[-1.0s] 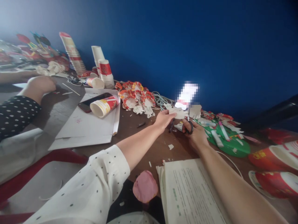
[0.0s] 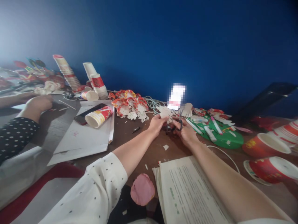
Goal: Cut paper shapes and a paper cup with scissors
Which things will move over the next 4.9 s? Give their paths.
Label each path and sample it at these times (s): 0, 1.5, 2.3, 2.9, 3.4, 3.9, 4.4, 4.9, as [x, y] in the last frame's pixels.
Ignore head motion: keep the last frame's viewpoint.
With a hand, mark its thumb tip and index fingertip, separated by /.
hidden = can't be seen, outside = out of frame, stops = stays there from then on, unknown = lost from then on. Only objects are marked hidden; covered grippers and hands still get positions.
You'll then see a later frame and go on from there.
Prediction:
right hand: [173, 121]/[173, 118] [170, 122]/[169, 126] [171, 121]/[171, 128] [170, 121]/[173, 130] stops

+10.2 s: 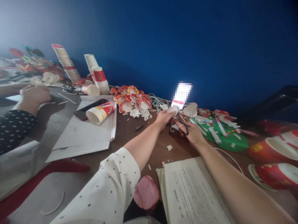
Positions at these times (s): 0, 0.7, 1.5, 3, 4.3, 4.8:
white paper cutout: [173, 110] [172, 110] [172, 111] [173, 113] [174, 114] [175, 116]

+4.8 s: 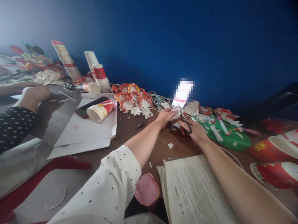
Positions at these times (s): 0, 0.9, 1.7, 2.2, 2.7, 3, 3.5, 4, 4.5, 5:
right hand: [178, 121]/[179, 126] [180, 119]/[182, 130] [178, 119]/[182, 128] [178, 121]/[181, 126] [178, 121]/[183, 129] [178, 121]/[183, 129] [179, 121]/[184, 129] [179, 121]/[183, 129] [179, 121]/[182, 127] [178, 121]/[181, 126]

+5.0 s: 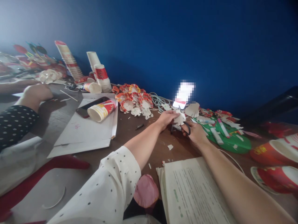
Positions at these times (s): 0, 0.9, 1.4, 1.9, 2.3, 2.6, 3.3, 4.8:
black-handled scissors: [184, 126] [197, 118] [189, 122] stops
white paper cutout: [180, 118] [184, 116] [180, 111] stops
left hand: [182, 113]/[177, 116] [186, 120]/[184, 118] [182, 115]/[179, 114] stops
right hand: [178, 123]/[181, 128] [186, 118]/[188, 114] [181, 119]/[181, 118] [180, 120]/[179, 118] stops

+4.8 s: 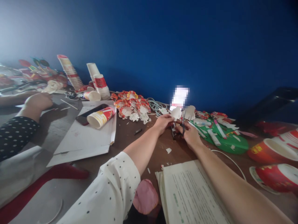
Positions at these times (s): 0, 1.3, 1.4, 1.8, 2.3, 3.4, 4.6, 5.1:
white paper cutout: [176, 114] [177, 114] [177, 114] [177, 114] [177, 114] [177, 117] [181, 120] [178, 117]
left hand: [176, 118]/[174, 117] [176, 118]/[174, 117] [176, 118]/[174, 117] [176, 118]/[174, 117] [176, 118]/[174, 117] [169, 115]/[170, 112] [178, 113]/[174, 113] [178, 113]/[177, 112]
right hand: [175, 125]/[176, 122] [175, 124]/[176, 122] [175, 125]/[176, 122] [175, 125]/[176, 122] [175, 124]/[176, 122] [175, 125]/[175, 123] [178, 121]/[177, 122] [183, 118]/[180, 121]

